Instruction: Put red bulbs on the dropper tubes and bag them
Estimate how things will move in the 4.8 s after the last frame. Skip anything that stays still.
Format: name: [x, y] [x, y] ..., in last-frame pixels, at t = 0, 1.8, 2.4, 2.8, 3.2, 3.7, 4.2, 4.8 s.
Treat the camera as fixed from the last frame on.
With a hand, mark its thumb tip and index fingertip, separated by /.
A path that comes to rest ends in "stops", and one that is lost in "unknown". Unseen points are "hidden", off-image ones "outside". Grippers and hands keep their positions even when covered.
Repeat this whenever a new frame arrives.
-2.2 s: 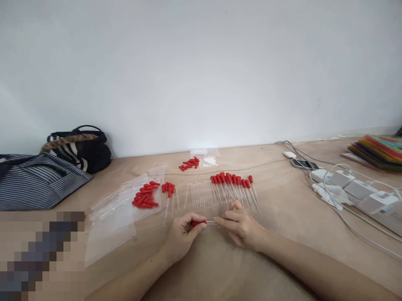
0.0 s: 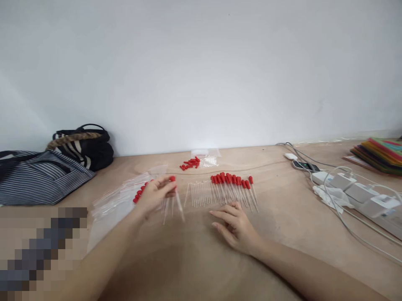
red rubber bulb: hidden [152, 199] [199, 209] [202, 210] [197, 212] [197, 217] [199, 224] [198, 218]
clear glass dropper tube: [187, 196] hidden [214, 207] [214, 209] [211, 212] [211, 220] [214, 221] [212, 218]
left hand: [179, 186]/[175, 183] [156, 201]/[156, 202] [201, 213]/[204, 210] [204, 215]/[206, 211] [203, 212]/[205, 209] [203, 219]/[205, 213] [207, 224]/[211, 223] [206, 222]/[207, 219]
right hand: [215, 225]/[209, 214] [175, 194]/[176, 192] [225, 208]/[217, 209] [223, 213]/[220, 214] [219, 220]/[216, 219] [221, 222]/[221, 230] [223, 222]/[217, 222] [220, 219]/[217, 221]

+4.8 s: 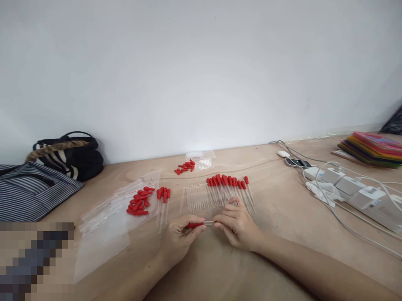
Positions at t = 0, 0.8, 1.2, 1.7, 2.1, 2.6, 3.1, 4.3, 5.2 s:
red rubber bulb: [195, 225] [188, 199] [161, 191] [173, 190] [176, 192] stops
clear glass dropper tube: [210, 223] [203, 212] [186, 210] [173, 209] stops
red rubber bulb: hidden hidden hidden hidden hidden [136, 214] [137, 211] [192, 221] [195, 228]
clear glass dropper tube: hidden hidden hidden hidden hidden hidden [181, 178] [205, 221] [209, 225]
left hand: [204, 227]/[205, 224] [195, 200]/[191, 195] [166, 193]/[162, 184] [175, 193]/[173, 184] [154, 194]/[153, 197] [143, 214]/[145, 214] [147, 210]/[150, 210] [196, 221]/[199, 218] [203, 231]/[204, 221]
right hand: [218, 224]/[214, 226] [214, 221]/[213, 229] [222, 216]/[217, 215] [222, 216]/[216, 216] [211, 205]/[210, 207] [180, 196]/[178, 197] [183, 181]/[185, 186] [216, 226]/[210, 226] [218, 225]/[211, 226]

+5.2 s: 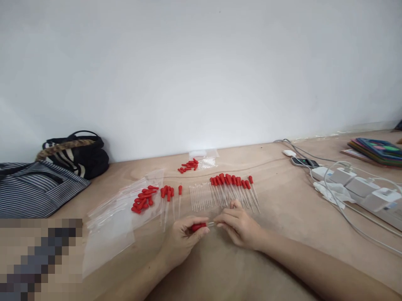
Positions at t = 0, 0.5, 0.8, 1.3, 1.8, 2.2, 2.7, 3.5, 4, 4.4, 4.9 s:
red rubber bulb: [199, 227] [197, 216] [176, 190] [175, 187] [175, 191] stops
clear glass dropper tube: [212, 224] [212, 218] [193, 208] [176, 207] stops
red rubber bulb: hidden hidden hidden hidden hidden [135, 208] [134, 206] [199, 209] [202, 212] [198, 215] [199, 223]
clear glass dropper tube: hidden hidden hidden hidden hidden hidden hidden [215, 195] [215, 212] [212, 214] [213, 221]
left hand: [206, 230]/[208, 220] [203, 222]/[200, 211] [185, 195]/[183, 186] [178, 195]/[179, 188] [149, 195]/[149, 197] [142, 210]/[140, 209] [144, 203]/[138, 208] [203, 212]/[205, 208] [207, 216]/[209, 213] [207, 217]/[207, 212] [207, 225]/[208, 222]
right hand: [221, 224]/[215, 226] [218, 222]/[213, 223] [216, 228]/[208, 215] [224, 218]/[217, 211] [210, 206]/[207, 209] [190, 197]/[190, 197] [191, 194]/[188, 195] [223, 197]/[217, 196] [224, 213]/[220, 214] [223, 219]/[215, 217] [229, 222]/[216, 220]

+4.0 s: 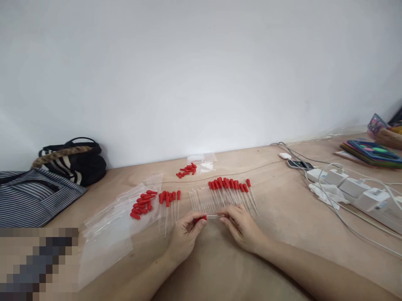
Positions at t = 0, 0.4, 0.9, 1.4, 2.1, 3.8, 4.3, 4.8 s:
red rubber bulb: [202, 217] [198, 220] [198, 229] [200, 229] [198, 224] [175, 195] stops
clear glass dropper tube: [214, 217] [212, 219] [212, 226] [214, 226] [212, 224] hidden hidden hidden
red rubber bulb: hidden hidden hidden hidden hidden hidden [142, 209] [194, 213]
clear glass dropper tube: hidden hidden hidden hidden hidden hidden [186, 192] [212, 203]
left hand: [206, 221]/[209, 218] [206, 222]/[206, 218] [206, 230]/[208, 228] [209, 234]/[207, 217] [205, 226]/[202, 218] [137, 215]/[138, 212] [147, 210]/[147, 211] [193, 211]/[193, 209]
right hand: [223, 218]/[219, 219] [222, 224]/[214, 222] [229, 226]/[215, 225] [222, 226]/[216, 229] [221, 227]/[214, 226] [182, 203]/[190, 202] [185, 195]/[191, 197] [216, 208]/[211, 208]

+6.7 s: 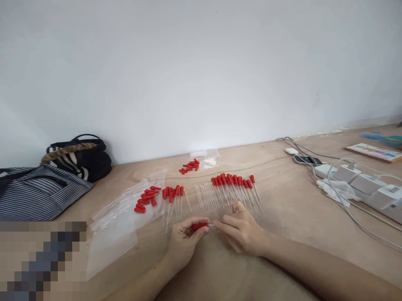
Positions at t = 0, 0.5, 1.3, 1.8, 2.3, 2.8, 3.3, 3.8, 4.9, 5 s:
red rubber bulb: [199, 227] [199, 227] [196, 215] [165, 188] [164, 192] [167, 191] stops
clear glass dropper tube: [212, 225] [211, 225] [210, 220] [166, 213] [163, 214] [164, 212] hidden hidden hidden hidden
red rubber bulb: hidden hidden hidden hidden hidden hidden [137, 210] [180, 214] [197, 220] [197, 221]
clear glass dropper tube: hidden hidden hidden hidden hidden [187, 191] [217, 206] [220, 206] [210, 221] [210, 222]
left hand: [210, 230]/[208, 224] [209, 233]/[210, 224] [208, 223]/[202, 212] [173, 195]/[169, 192] [168, 199]/[167, 197] [168, 193]/[163, 192] [142, 213]/[142, 213] [181, 216]/[181, 215] [204, 222]/[206, 216] [204, 223]/[206, 215]
right hand: [224, 229]/[214, 227] [220, 228]/[212, 226] [213, 223]/[208, 227] [208, 214]/[205, 217] [188, 200]/[189, 200] [190, 199]/[192, 201] [230, 207]/[222, 204] [228, 206]/[228, 211] [220, 226]/[220, 231] [220, 226]/[220, 233]

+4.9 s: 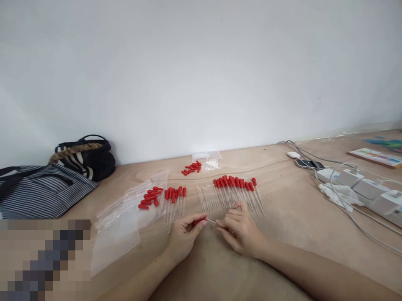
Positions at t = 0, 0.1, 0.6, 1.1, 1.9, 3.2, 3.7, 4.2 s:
red rubber bulb: [199, 221] [199, 221] [201, 228] [202, 231] [197, 213] [191, 191] stops
clear glass dropper tube: [212, 222] [212, 223] [215, 227] [215, 226] [211, 221] [191, 206] stops
red rubber bulb: hidden hidden hidden hidden hidden [143, 206] [144, 204] [201, 219]
clear glass dropper tube: hidden hidden hidden hidden hidden hidden [198, 192] [223, 203]
left hand: [206, 222]/[209, 216] [206, 223]/[208, 216] [207, 230]/[210, 223] [211, 231]/[214, 227] [206, 214]/[203, 210] [143, 206]/[144, 205] [146, 205]/[146, 207] [204, 223]/[207, 220]
right hand: [222, 227]/[222, 232] [222, 227]/[222, 234] [225, 228]/[224, 233] [223, 227]/[219, 229] [217, 228]/[213, 227] [198, 192]/[201, 195] [198, 192]/[203, 193] [225, 206]/[221, 206]

